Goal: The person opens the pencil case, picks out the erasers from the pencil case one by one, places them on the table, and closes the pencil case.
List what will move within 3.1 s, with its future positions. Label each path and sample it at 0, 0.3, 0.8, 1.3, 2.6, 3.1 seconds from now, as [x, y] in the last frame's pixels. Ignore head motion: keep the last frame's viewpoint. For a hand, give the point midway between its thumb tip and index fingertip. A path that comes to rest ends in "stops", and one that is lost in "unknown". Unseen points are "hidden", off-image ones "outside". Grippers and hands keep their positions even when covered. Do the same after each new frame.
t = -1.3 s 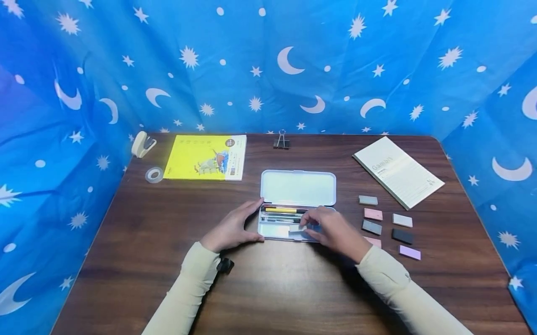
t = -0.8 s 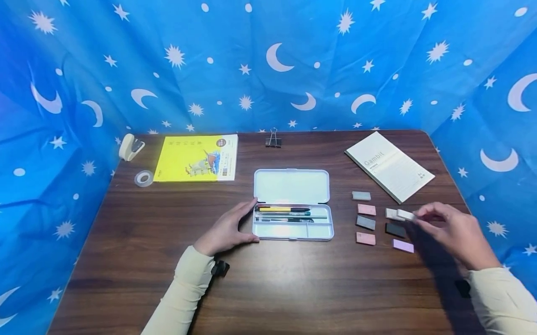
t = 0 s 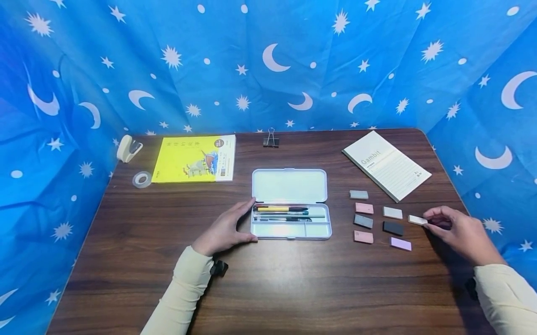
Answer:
pale hinged pencil case: [290, 206] [290, 206] [290, 206] [290, 206] [290, 218] [290, 218]
right hand: [427, 222] [426, 220] [414, 210] [338, 176] [329, 229] [324, 229]

